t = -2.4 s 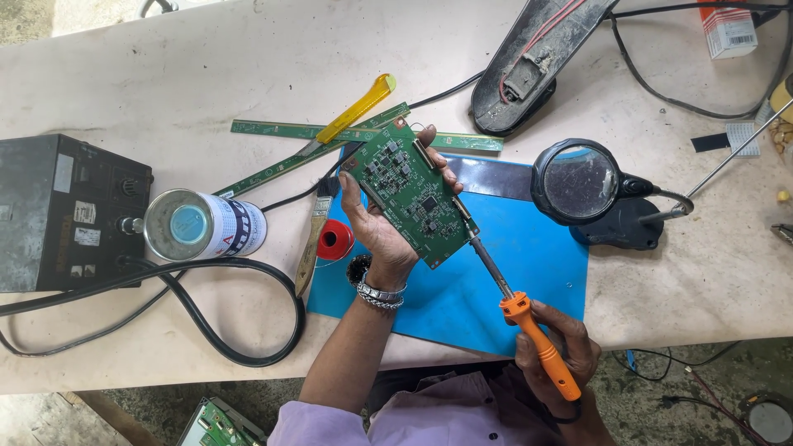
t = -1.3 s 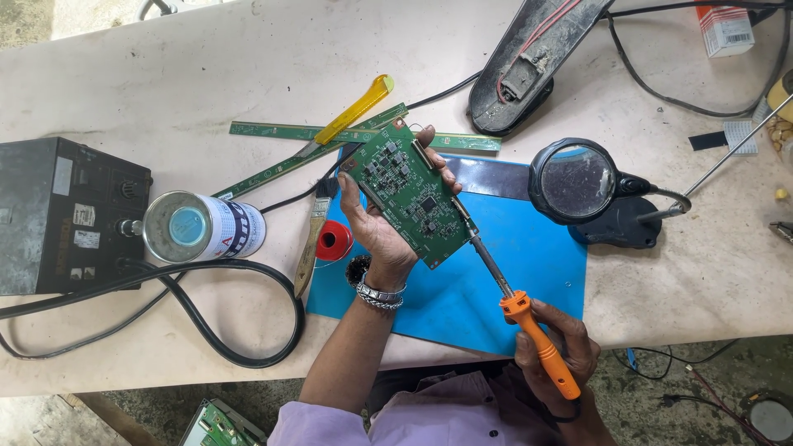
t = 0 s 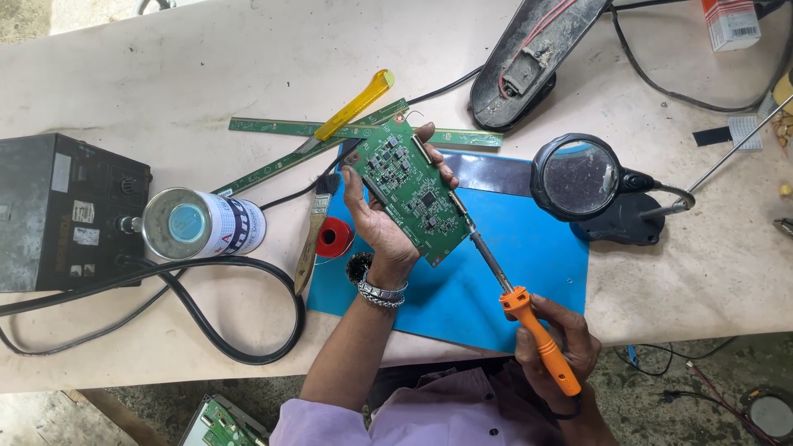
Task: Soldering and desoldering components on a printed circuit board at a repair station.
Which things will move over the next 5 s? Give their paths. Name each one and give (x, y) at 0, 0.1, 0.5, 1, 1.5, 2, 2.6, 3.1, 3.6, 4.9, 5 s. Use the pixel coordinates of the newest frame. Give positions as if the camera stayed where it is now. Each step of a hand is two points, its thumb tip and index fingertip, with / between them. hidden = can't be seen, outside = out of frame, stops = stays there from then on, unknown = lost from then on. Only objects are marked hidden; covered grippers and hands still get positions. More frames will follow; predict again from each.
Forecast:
green rectangular circuit board: (410, 190) (410, 189) (411, 190) (409, 189) (411, 188) (410, 190) (412, 195) (398, 251) (388, 286) (455, 255) (465, 246)
orange-handled soldering iron: (518, 305) (517, 303) (516, 303) (514, 305) (517, 302) (517, 305) (537, 316) (559, 342) (502, 293) (549, 317) (554, 324)
left hand: (346, 167)/(428, 128) (346, 167)/(428, 129) (348, 169)/(430, 130) (346, 169)/(430, 129) (348, 169)/(424, 128) (346, 170)/(429, 130) (345, 168)/(425, 134) (323, 228)/(398, 187) (307, 304)/(348, 229) (399, 201)/(484, 200) (413, 190)/(494, 190)
right hand: (521, 329)/(539, 299) (520, 328)/(538, 299) (520, 327)/(539, 299) (521, 329)/(539, 301) (522, 328)/(540, 300) (521, 328)/(539, 300) (537, 347)/(557, 314) (539, 390)/(545, 364) (473, 348)/(491, 304) (539, 366)/(571, 331) (542, 368)/(565, 343)

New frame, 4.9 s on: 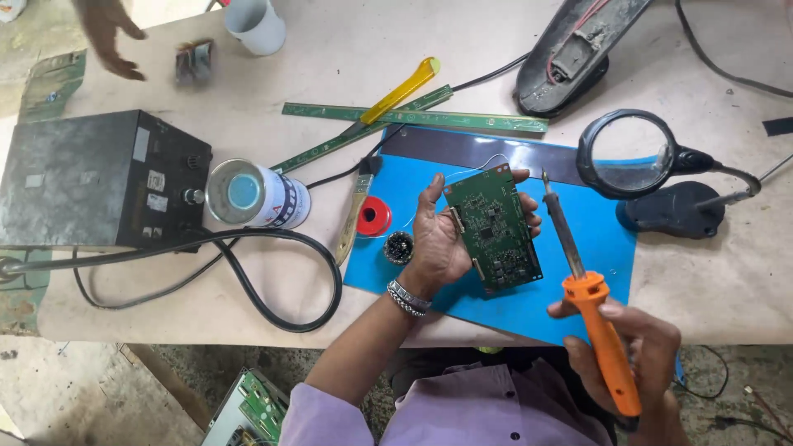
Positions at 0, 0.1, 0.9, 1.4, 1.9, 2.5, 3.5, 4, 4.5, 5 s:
green rectangular circuit board: (493, 228) (502, 221) (520, 207) (531, 240) stops
orange-handled soldering iron: (587, 294) (592, 305) (555, 283) (599, 294) (572, 307) (553, 285) (539, 277) (534, 293) (572, 287) (571, 289)
small round tip-cleaner cup: (399, 248) (399, 248) (399, 248) (399, 248) (408, 249) (462, 221) (461, 221) (456, 236) (459, 231) (454, 227)
left hand: (440, 173)/(525, 175) (454, 163)/(536, 165) (475, 153)/(534, 140) (475, 191)/(480, 167) (431, 255)/(390, 227) (476, 235)/(456, 202) (471, 236)/(460, 204) (465, 246)/(455, 218) (469, 239)/(456, 211) (465, 234)/(449, 206)
right hand: (574, 343)/(610, 308) (577, 348)/(603, 323) (560, 313)/(573, 283) (605, 322)/(622, 296) (590, 346)/(598, 310) (574, 305)/(575, 286) (559, 295)/(560, 278) (556, 311)/(558, 293) (594, 305)/(594, 289) (595, 305)/(594, 288)

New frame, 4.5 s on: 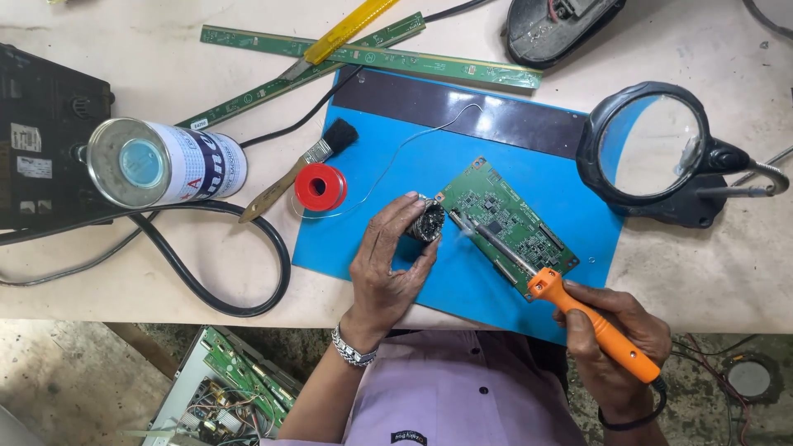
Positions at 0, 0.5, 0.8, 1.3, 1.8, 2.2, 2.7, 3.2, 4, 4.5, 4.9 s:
green rectangular circuit board: (507, 228) (507, 228) (507, 228) (500, 226) (493, 241) (497, 229) (511, 220) stops
orange-handled soldering iron: (548, 286) (546, 286) (554, 288) (552, 237) (566, 261) (582, 294) (528, 299) (530, 297) (538, 293) (533, 294) (529, 293)
small round tip-cleaner cup: (425, 222) (420, 217) (406, 204) (377, 196) stops
left hand: (437, 235)/(421, 206) (433, 227)/(413, 197) (422, 216)/(393, 185) (442, 214)/(445, 175) (389, 200)/(421, 166) (434, 120)/(518, 158) (457, 101)/(549, 147) (457, 100)/(546, 147) (461, 97)/(552, 143) stops
right hand: (570, 310)/(572, 290) (570, 308)/(571, 286) (581, 309)/(581, 288) (501, 305)/(538, 257) (498, 309)/(553, 286) (539, 347)/(566, 321) (539, 341)/(552, 309) (546, 337)/(553, 304) (556, 336)/(564, 303) (547, 334)/(555, 301) (544, 335)/(553, 303)

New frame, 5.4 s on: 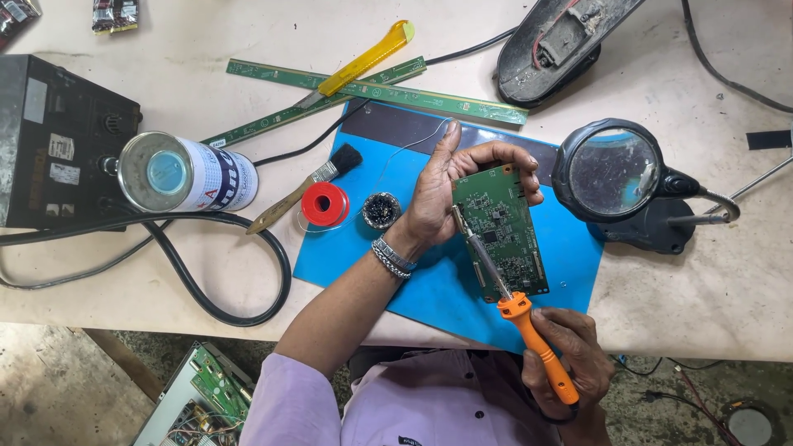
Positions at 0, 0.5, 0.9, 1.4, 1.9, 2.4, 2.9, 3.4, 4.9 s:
green rectangular circuit board: (499, 232) (488, 219) (484, 221) (476, 219) (475, 219) (477, 219) (478, 219) (478, 218) (485, 215)
orange-handled soldering iron: (517, 308) (556, 323) (534, 329) (500, 293) (496, 294) (495, 293) (495, 295) (492, 293) (507, 301)
left hand: (455, 121)/(532, 167) (440, 106)/(524, 151) (437, 104)/(522, 155) (428, 106)/(517, 156) (429, 106)/(518, 156) stops
right hand: (529, 349)/(538, 318) (563, 371)/(570, 352) (554, 367)/(563, 348) (509, 330)/(525, 292) (506, 327)/(520, 290) (504, 328)/(520, 290) (504, 330)/(519, 292) (502, 327)/(517, 289) (516, 336)/(530, 299)

